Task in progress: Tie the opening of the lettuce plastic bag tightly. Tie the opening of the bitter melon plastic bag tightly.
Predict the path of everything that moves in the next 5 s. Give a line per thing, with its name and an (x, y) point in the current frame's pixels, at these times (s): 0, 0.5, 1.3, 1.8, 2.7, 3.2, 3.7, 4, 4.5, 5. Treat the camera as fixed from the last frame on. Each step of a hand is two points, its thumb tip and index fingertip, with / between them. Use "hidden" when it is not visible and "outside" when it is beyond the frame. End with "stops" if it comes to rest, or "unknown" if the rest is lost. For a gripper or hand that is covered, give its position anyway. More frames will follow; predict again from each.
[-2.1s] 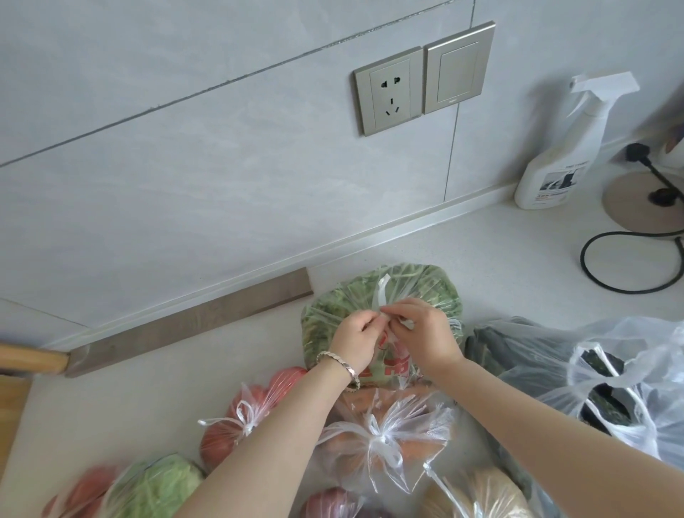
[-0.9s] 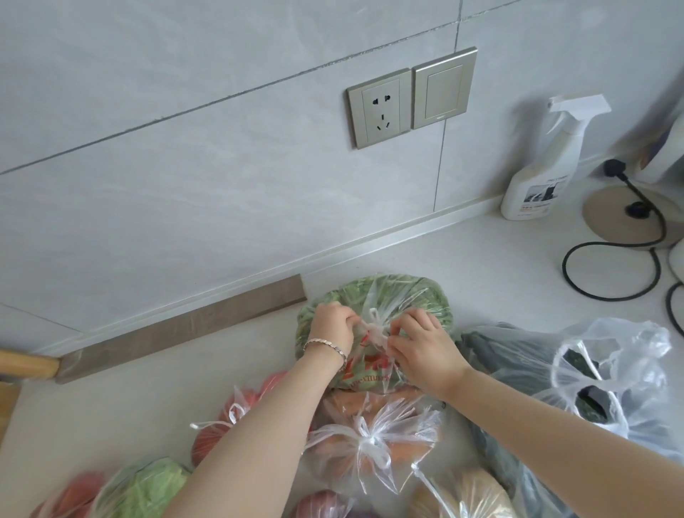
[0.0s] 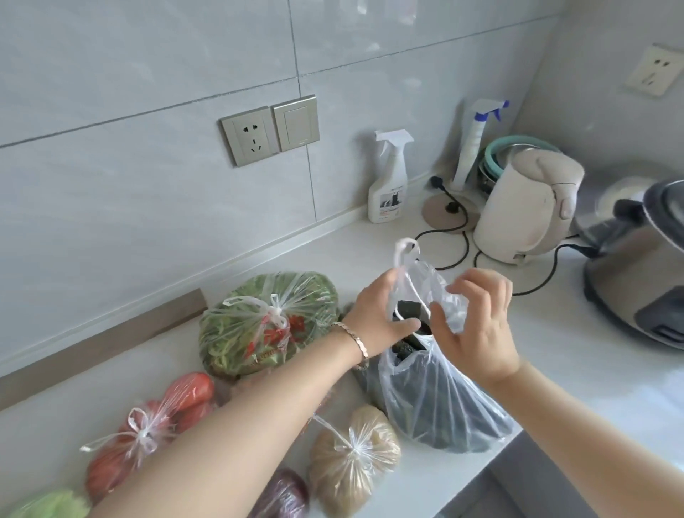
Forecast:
large bag of dark bitter melons: (433, 379) (450, 367) (474, 316) (462, 320) (460, 335) (457, 334) (454, 336) (431, 343) (439, 335) (433, 346)
left hand: (419, 318)/(405, 268) (395, 237)/(409, 256) (418, 248)/(447, 244) (421, 247)/(430, 217) (460, 274)/(451, 285) (435, 274)/(434, 282) (431, 273)/(442, 275) (384, 317)/(372, 329) (379, 280)/(394, 285) (418, 330)/(416, 325)
right hand: (437, 297)/(447, 283) (427, 297)/(434, 323) (514, 213)/(519, 225) (487, 227)/(478, 219) (452, 261)/(452, 277) (453, 304)/(444, 297) (460, 262)/(454, 274) (491, 292)/(491, 305) (474, 262)/(460, 250) (445, 306)/(426, 294)

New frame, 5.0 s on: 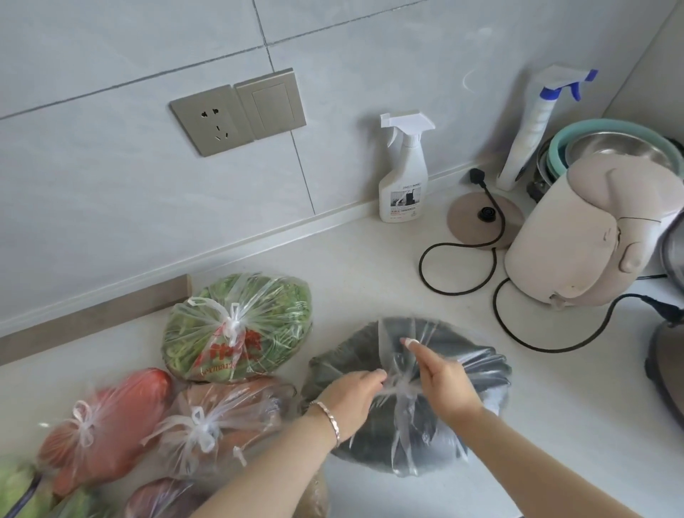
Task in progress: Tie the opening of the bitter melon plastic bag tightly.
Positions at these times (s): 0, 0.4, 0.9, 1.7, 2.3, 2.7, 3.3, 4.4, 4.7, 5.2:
left hand: (377, 381)/(383, 370) (389, 390)/(386, 356) (415, 357)/(419, 349) (381, 335)/(386, 324) (397, 329)/(402, 323) (393, 363)/(385, 347) (395, 372)/(389, 380) (391, 374)/(392, 386) (389, 367)/(390, 379) (390, 378)/(400, 383)
right hand: (421, 357)/(403, 335) (409, 368)/(405, 357) (415, 323)/(402, 317) (402, 354)/(396, 371) (385, 361)/(400, 390) (393, 355)/(383, 363) (398, 357)/(393, 371) (396, 381)/(388, 375) (394, 376)/(393, 376) (398, 391)/(386, 388)

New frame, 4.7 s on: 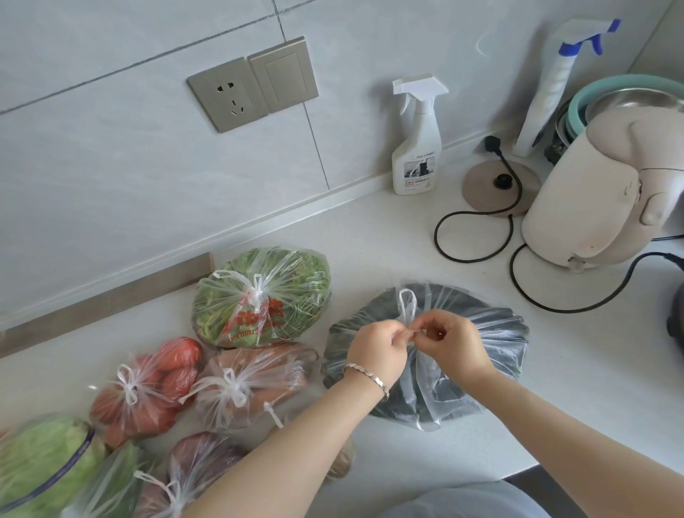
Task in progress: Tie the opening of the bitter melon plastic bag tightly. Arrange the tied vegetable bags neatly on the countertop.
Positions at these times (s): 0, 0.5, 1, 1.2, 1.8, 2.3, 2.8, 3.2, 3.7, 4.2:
large bag of dark bitter melons: (426, 355) (429, 355) (429, 357) (429, 356) (405, 350) stops
bag of two cabbages: (48, 466) (48, 466) (48, 466) (48, 466) (48, 466) (48, 466) (48, 466) outside outside outside
left hand: (407, 326)/(408, 337) (408, 336)/(418, 341) (411, 338)/(416, 348) (396, 335)/(400, 357) (339, 317)/(342, 325) (53, 467)/(63, 487) outside outside outside outside
right hand: (412, 334)/(411, 333) (416, 348)/(405, 344) (422, 352)/(425, 353) (424, 361)/(429, 364) (376, 325)/(385, 329) (106, 448)/(120, 436) outside outside outside outside

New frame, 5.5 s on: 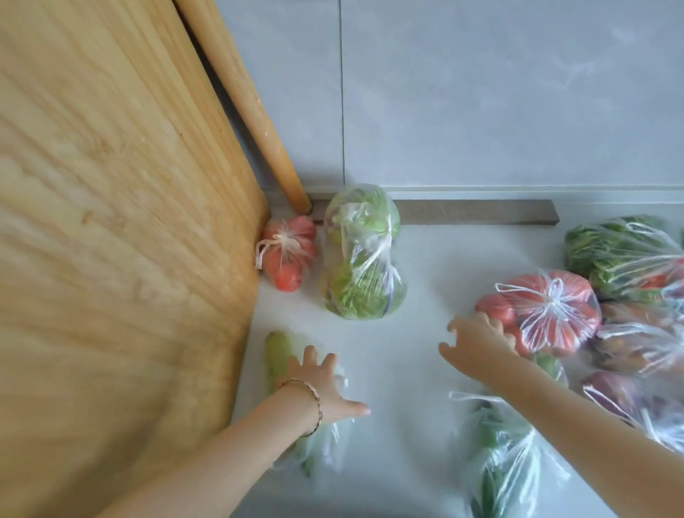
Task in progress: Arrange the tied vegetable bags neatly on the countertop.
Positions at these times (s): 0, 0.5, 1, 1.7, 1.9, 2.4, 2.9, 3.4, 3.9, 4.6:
bag of pale green gourds: (305, 401) (297, 408) (252, 387) (237, 364) stops
bag of dark green vegetables: (511, 449) (510, 442) (315, 421) (305, 417) (312, 393) stops
larger bag of tomatoes: (542, 311) (542, 311) (542, 311) (542, 311) (542, 311) (536, 317) (536, 315) (463, 240) (424, 222) (429, 223)
bag of red onions: (636, 411) (636, 411) (636, 411) (636, 411) (636, 411) (636, 411) (636, 411) (636, 411) (636, 411) (634, 433)
bag of carrots: (641, 339) (641, 339) (641, 339) (641, 339) (641, 339) (641, 339) (641, 339) (641, 339) (647, 341) (655, 344)
left hand: (363, 405)/(333, 359) (294, 369)/(304, 367) (256, 366)/(261, 350) (304, 321)/(294, 291) (379, 297)/(383, 247) (403, 305)/(385, 246) (400, 304)/(380, 249) (393, 304)/(376, 251) (393, 303)/(375, 251) (640, 417)/(619, 370)
right hand: (438, 341)/(447, 325) (499, 421)/(508, 401) (313, 406)/(328, 361) (351, 357)/(347, 352) (482, 317)/(470, 291) (540, 294)/(516, 277) (539, 291)/(511, 275) (484, 220)/(484, 226) (437, 203)/(437, 201) outside

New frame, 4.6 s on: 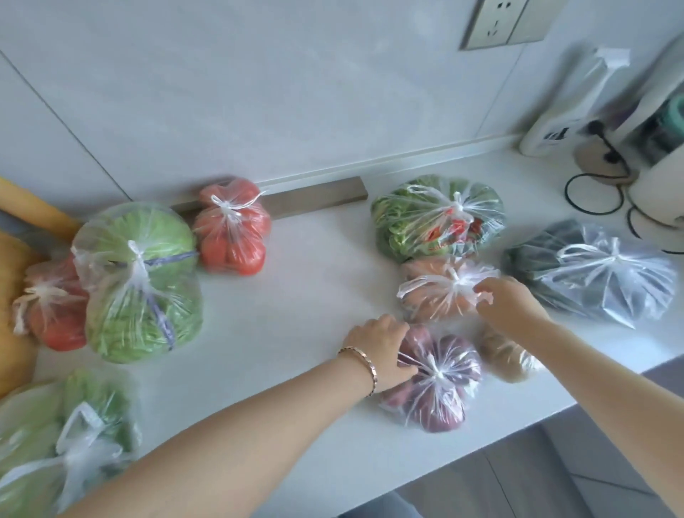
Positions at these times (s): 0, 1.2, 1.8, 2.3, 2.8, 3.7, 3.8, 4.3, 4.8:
bag of red onions: (430, 376) (252, 424) (189, 438) (193, 436) (165, 434) stops
bag of carrots: (444, 288) (306, 342) (253, 330) (238, 332) (240, 326) stops
bag of potatoes: (511, 355) (511, 355) (511, 355) (511, 355) (511, 355) (432, 389) (381, 405) (292, 418) (257, 436)
left hand: (416, 366)/(404, 326) (243, 410)/(236, 405) (161, 426)/(147, 406) (199, 465)/(201, 394) (339, 349)/(328, 348) (360, 406)/(362, 400) (369, 431)/(347, 382) (290, 440)/(264, 399) (251, 406)/(227, 389)
right hand: (482, 300)/(472, 287) (291, 310)/(308, 320) (248, 334)/(289, 320) (244, 337)/(247, 331) (458, 317)/(461, 300) (443, 341)/(464, 376) (398, 358)/(408, 392) (300, 395)/(315, 399) (262, 394)/(258, 379)

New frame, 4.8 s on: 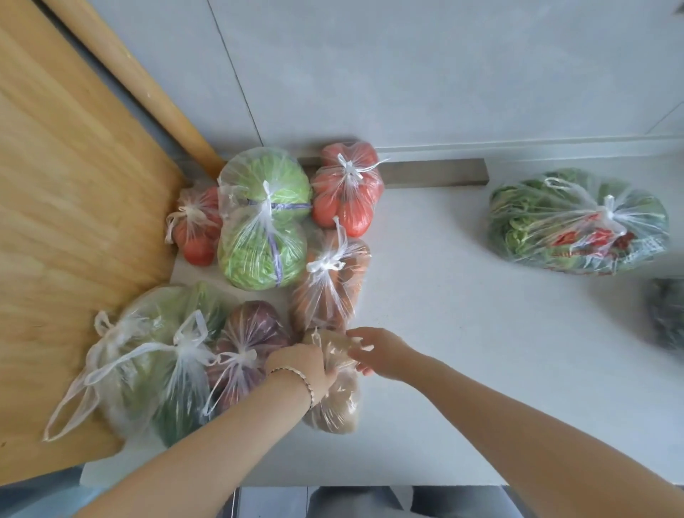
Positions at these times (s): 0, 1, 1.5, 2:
bag of leafy lettuce with red print: (578, 221) (574, 225) (499, 221) (433, 196)
large bag of dark bitter melons: (668, 313) outside outside (561, 315)
bag of potatoes: (331, 382) (344, 365) (351, 356) (351, 356)
left hand: (337, 355)/(316, 333) (604, 225)/(593, 206) (530, 175)/(523, 170) (461, 166)/(449, 168)
right hand: (347, 347)/(343, 333) outside outside (563, 287)/(574, 281)

